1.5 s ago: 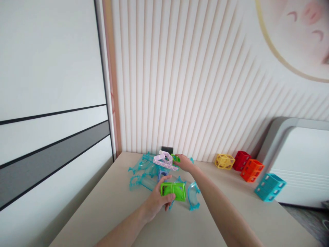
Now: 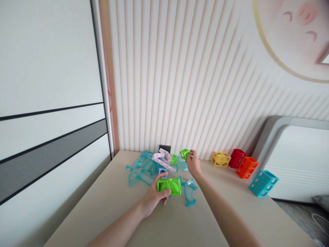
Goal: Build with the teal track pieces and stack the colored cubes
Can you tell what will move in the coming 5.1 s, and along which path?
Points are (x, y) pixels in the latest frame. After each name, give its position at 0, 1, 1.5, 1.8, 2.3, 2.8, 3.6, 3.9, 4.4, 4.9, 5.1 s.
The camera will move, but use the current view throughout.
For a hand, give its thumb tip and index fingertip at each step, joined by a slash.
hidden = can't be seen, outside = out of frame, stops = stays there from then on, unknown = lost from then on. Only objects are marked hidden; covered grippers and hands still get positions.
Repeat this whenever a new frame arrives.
green double cube block: (169, 187) (165, 174) (177, 184) (181, 181) (182, 180) (181, 179) (181, 180) (182, 180) (183, 183) (182, 183) (180, 181)
green cube: (185, 154) (173, 196) (173, 200) (175, 195) (178, 195) (178, 194) (177, 197) stops
left hand: (171, 190)/(168, 175) (163, 178)/(160, 168) (171, 189)/(168, 172) (172, 193)/(169, 172) (171, 193)/(175, 178) (169, 188)/(173, 183) (167, 189)/(173, 186) (170, 189)/(171, 184) (172, 189)/(167, 178) stops
right hand: (188, 153)/(188, 151) (170, 191)/(168, 187) (169, 192)/(166, 191) (171, 191)/(170, 193) (172, 192)/(172, 191) (172, 194)/(172, 189) (170, 195)/(170, 198) (171, 192)/(172, 195) (173, 187)/(173, 190) (173, 187)/(174, 192) (172, 187)/(174, 189)

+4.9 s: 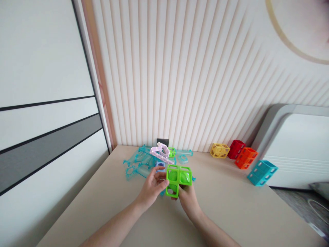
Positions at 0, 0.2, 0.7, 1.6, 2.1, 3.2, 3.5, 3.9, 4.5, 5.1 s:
green double cube block: (179, 176) (177, 173) (173, 172) (153, 155) (153, 155) (161, 161) (162, 162) (165, 164) stops
green cube: (172, 190) (172, 189) (169, 188) (155, 168) (155, 169) (159, 176) (160, 177) (162, 179) (160, 178) (158, 179)
green cube: (172, 152) (172, 152) (172, 152) (172, 152) (173, 150) (174, 174) (175, 174) (173, 176) (171, 177) (170, 179)
left hand: (168, 180)/(165, 169) (167, 180)/(165, 169) (167, 179)/(168, 172) (150, 163)/(151, 160) (149, 163)/(151, 160) (156, 169)/(156, 162) (158, 169)/(158, 163) (159, 171)/(160, 164) (164, 177)/(160, 161) (165, 177)/(159, 162)
right hand: (170, 180)/(171, 185) (169, 180)/(172, 182) (171, 180)/(172, 182) (174, 153)/(169, 144) (175, 152)/(174, 147) (177, 174)/(174, 170) (177, 175)/(174, 171) (176, 176)/(173, 172) (174, 178)/(172, 172) (176, 177)/(173, 169)

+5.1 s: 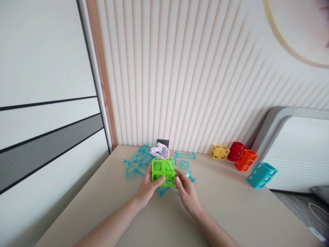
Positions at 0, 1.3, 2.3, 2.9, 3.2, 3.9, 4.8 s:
green double cube block: (163, 166) (168, 169) (168, 170) (166, 172) (166, 174) (166, 174) (169, 180)
green cube: (158, 179) (160, 181) (161, 184) stops
green cube: (169, 179) (172, 184) (173, 186) (171, 189) (172, 187) (172, 187) (172, 184)
left hand: (164, 177)/(159, 162) (165, 187)/(159, 163) (164, 179)/(158, 163) (167, 182)/(161, 166) (167, 186)/(161, 169) (167, 185)/(162, 169) (168, 189)/(163, 174)
right hand: (176, 177)/(172, 170) (181, 182)/(179, 161) (180, 180)/(180, 162) (175, 186)/(178, 166) (176, 189)/(178, 169) (175, 189)/(179, 168) (174, 188)/(170, 180)

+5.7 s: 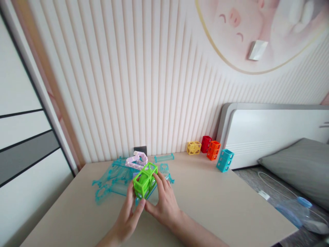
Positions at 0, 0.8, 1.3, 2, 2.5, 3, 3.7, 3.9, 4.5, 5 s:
green double cube block: (146, 176) (200, 153) stops
green cube: (141, 188) (197, 156) stops
green cube: (151, 185) (202, 157) stops
left hand: (141, 200)/(135, 179) (150, 208)/(157, 193) (151, 210)/(159, 197) (150, 211)/(159, 198) (150, 211)/(160, 200) (148, 211)/(159, 201) (132, 188)/(137, 179) (132, 189)/(136, 183) (132, 188)/(135, 185) (132, 184)/(132, 185)
right hand: (146, 199)/(153, 174) (195, 157)/(207, 150) (195, 158)/(207, 150) (195, 158)/(208, 151) (197, 161)/(206, 151) (197, 163)/(202, 153) (189, 163)/(187, 164) stops

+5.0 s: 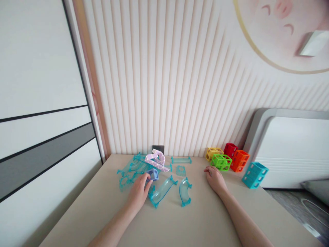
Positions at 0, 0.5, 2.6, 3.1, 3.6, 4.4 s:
periwinkle blue block: (153, 174) (152, 172) (266, 197) stops
left hand: (150, 180)/(150, 181) (146, 175)/(148, 175) (161, 193)/(163, 195) (162, 194)/(165, 195) (160, 203)/(165, 191) (159, 201)/(167, 188)
right hand: (208, 171)/(205, 172) (207, 169)/(204, 169) (251, 171)/(260, 169) (242, 173)/(250, 167) (185, 171)/(180, 170) (184, 179)/(180, 179)

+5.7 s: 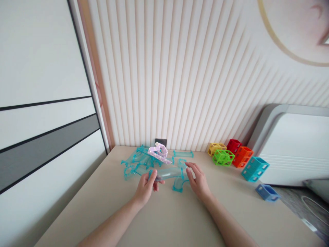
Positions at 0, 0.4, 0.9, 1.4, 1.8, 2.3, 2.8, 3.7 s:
clear teal straight track: (167, 176) (170, 178) (175, 169) (174, 169) (174, 169) (172, 174) (172, 173) (171, 172)
clear teal straight track: (142, 173) (142, 173) (152, 179) (153, 180) (153, 180) (167, 176) stops
left hand: (156, 170)/(162, 183) (158, 175)/(164, 185) (150, 176)/(156, 171) (158, 186)/(159, 177) (157, 183)/(159, 176) (160, 178)/(158, 161) (157, 175)/(158, 164) (159, 178)/(158, 165)
right hand: (188, 170)/(184, 165) (178, 181)/(175, 172) (183, 175)/(183, 168) (181, 175)/(181, 169) (181, 176)/(180, 170) (179, 179)/(177, 173) (179, 180)/(177, 174) (182, 179)/(180, 168)

